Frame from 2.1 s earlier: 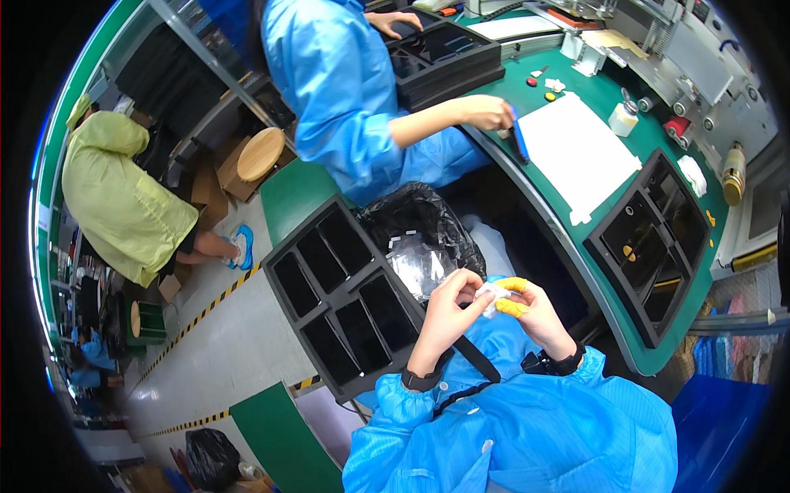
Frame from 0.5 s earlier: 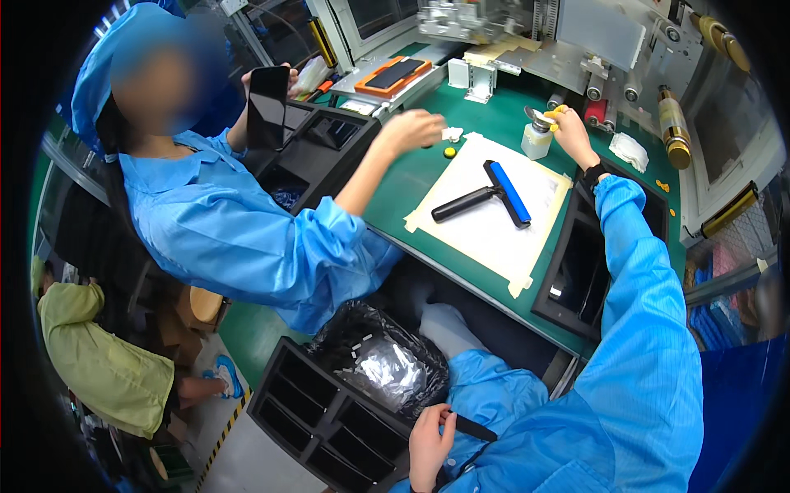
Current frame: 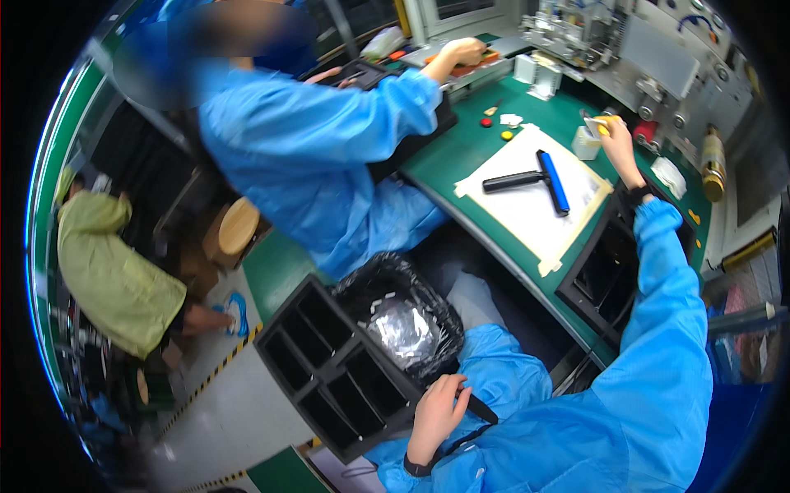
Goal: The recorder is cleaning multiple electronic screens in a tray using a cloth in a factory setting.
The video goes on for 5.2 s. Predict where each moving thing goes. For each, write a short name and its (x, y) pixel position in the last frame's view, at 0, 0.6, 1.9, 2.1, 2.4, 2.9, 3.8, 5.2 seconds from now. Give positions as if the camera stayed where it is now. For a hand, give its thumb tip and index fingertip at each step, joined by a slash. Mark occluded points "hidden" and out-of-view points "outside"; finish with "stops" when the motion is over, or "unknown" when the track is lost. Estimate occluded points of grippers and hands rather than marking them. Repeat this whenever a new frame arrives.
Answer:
white cleaning cloth: (592, 124) (440, 402) (393, 401) (356, 356) (369, 375) (356, 362) (382, 362) (365, 432)
left hand: (470, 389)/(465, 381) (436, 421)/(427, 411) (345, 450)/(340, 452) (342, 441)/(336, 447) (339, 438)/(333, 447) (332, 437)/(330, 448) (330, 432)/(325, 441) (332, 423)/(325, 433)
right hand: (600, 133)/(594, 124) (448, 396)/(438, 392) (403, 397)/(395, 398) (371, 365)/(364, 363) (383, 379)/(376, 376) (378, 372)/(371, 370) (402, 366)/(393, 363) (373, 423)/(371, 419)

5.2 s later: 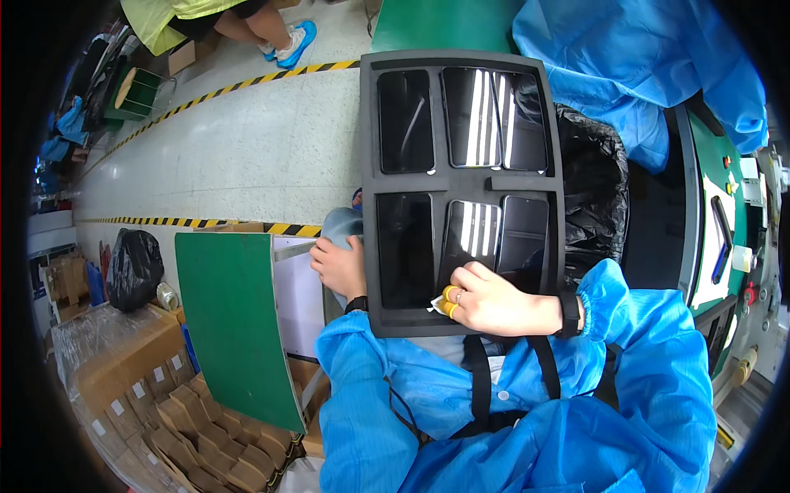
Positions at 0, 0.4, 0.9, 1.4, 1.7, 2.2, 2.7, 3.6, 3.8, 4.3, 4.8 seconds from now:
white cleaning cloth: (438, 304) (443, 307) (474, 213) (487, 204) (460, 284) (421, 314) (395, 234) (397, 273) (399, 309) (399, 250) (403, 278)
right hand: (463, 299)/(464, 293) (466, 300)/(470, 293) (488, 235)/(489, 229) (501, 229)/(498, 220) (481, 296)/(479, 287) (444, 308)/(442, 301) (416, 257)/(416, 248) (427, 289)/(425, 280) (432, 316)/(430, 308) (429, 273)/(418, 264) (439, 294)/(434, 286)

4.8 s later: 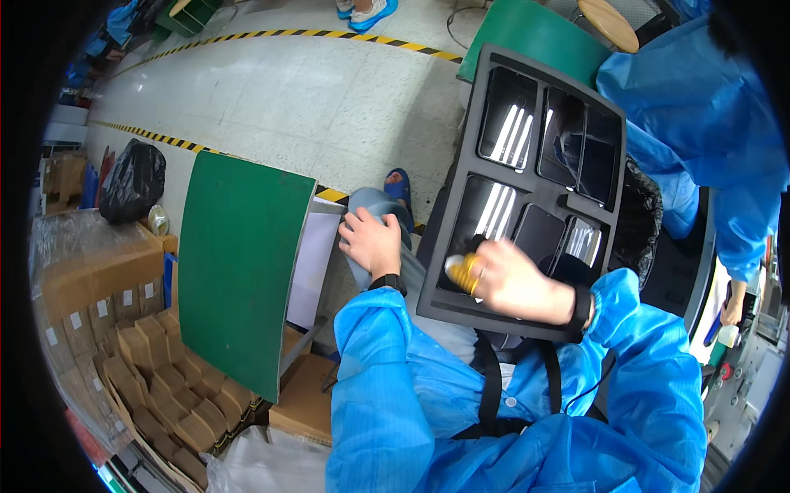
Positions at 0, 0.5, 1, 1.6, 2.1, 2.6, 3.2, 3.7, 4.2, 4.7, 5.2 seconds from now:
white cleaning cloth: (453, 265) (448, 275) (444, 290) (452, 266) (470, 221) (469, 186) (486, 202) (452, 311) (520, 133) (496, 90) (503, 160)
right hand: (484, 290)/(483, 280) (479, 300)/(474, 286) (471, 310)/(470, 300) (482, 282)/(470, 272) (496, 251)/(493, 241) (483, 215)/(485, 207) (501, 228)/(501, 215) (487, 317)/(485, 307) (540, 156)/(526, 134) (520, 111)/(509, 102) (531, 167)/(521, 156)

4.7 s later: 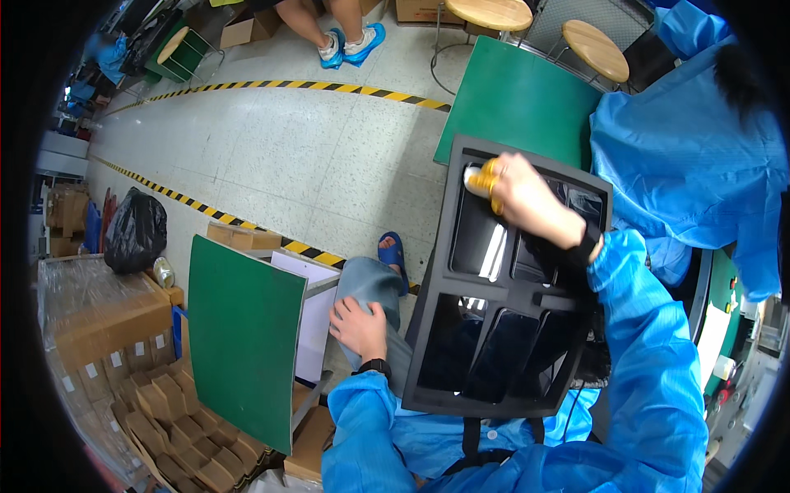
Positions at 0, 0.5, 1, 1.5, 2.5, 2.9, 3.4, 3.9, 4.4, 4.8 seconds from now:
white cleaning cloth: (473, 180) (481, 256) (488, 267) (499, 204) (470, 193) (476, 160) (465, 190) (517, 251) (510, 230) (539, 178)
left hand: (367, 305)/(350, 304) (374, 297)/(358, 296) (378, 295)/(361, 293) (386, 290)/(369, 288) stops
right hand: (498, 201)/(487, 193) (509, 261)/(499, 252) (514, 267)/(493, 260) (525, 222)/(514, 212) (487, 219)/(486, 213) (493, 182)/(490, 176) (487, 211)/(487, 205) (540, 267)/(537, 260) (531, 245)/(529, 239) (550, 203)/(549, 197)

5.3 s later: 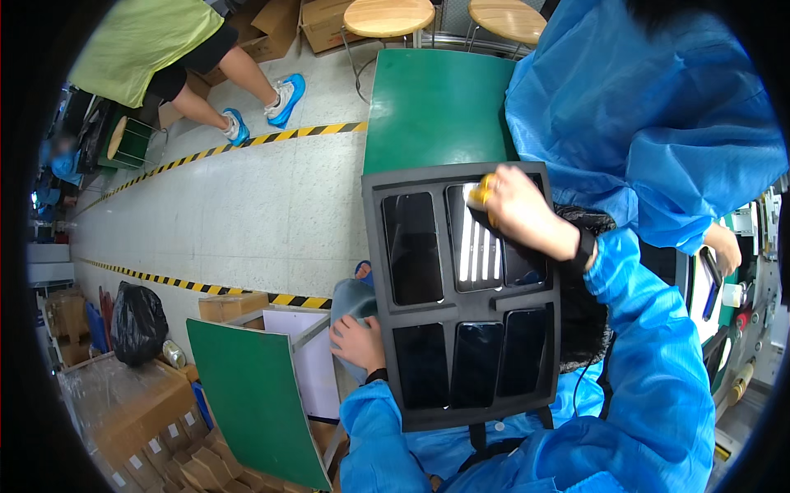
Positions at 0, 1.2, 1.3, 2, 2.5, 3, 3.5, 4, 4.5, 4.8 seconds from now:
white cleaning cloth: (473, 196) (479, 285) (465, 231) (478, 276) (447, 184) (492, 264) (507, 269) (503, 268) (521, 198) (525, 213)
left hand: (363, 322)/(349, 323) (361, 322)/(347, 323) (361, 320)/(348, 322) (358, 321)/(347, 324) (359, 322)/(347, 325) (358, 322)/(345, 325) (355, 323)/(346, 325) (348, 323)/(344, 325) stops
right hand: (491, 217)/(482, 207) (500, 284)/(498, 280) (487, 246)/(481, 238) (501, 290)/(499, 284) (462, 196)/(456, 190) (517, 270)/(509, 264) (530, 275)/(524, 267) (526, 277)/(530, 271) (532, 222)/(526, 206) (534, 230)/(535, 222)

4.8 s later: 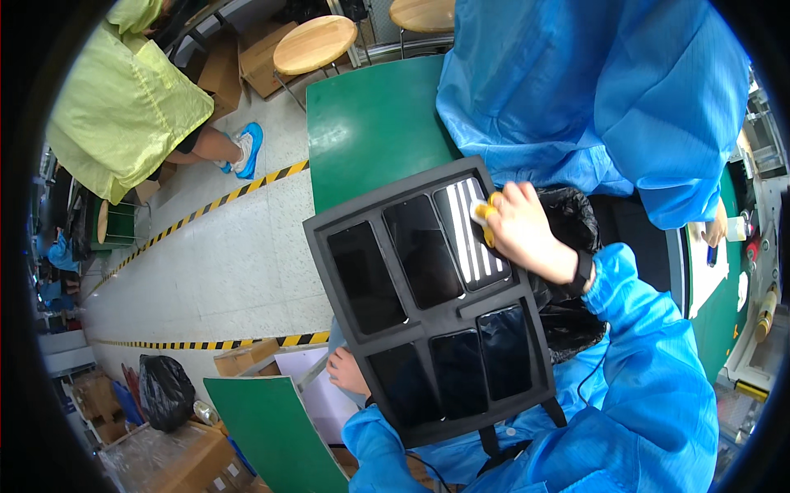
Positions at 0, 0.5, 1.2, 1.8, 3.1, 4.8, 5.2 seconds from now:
white cleaning cloth: (478, 211) (486, 214) (468, 282) (566, 307) (635, 419) (588, 446) (555, 467)
black foam tray of six phone screens: (434, 312) (434, 312) (434, 312) (434, 312) (634, 377) (715, 383) (715, 383)
left hand: (344, 352)/(342, 355) (345, 353)/(343, 356) (347, 352)/(344, 354) (349, 345)/(343, 343) (522, 419)/(504, 391) (588, 458)/(589, 448) (558, 477)/(551, 479)
right hand: (491, 227)/(491, 217) (493, 225)/(496, 221) (491, 281)/(485, 275) (568, 309)/(560, 297) (636, 419)/(631, 414) (589, 441)/(580, 434) (560, 457)/(553, 451)

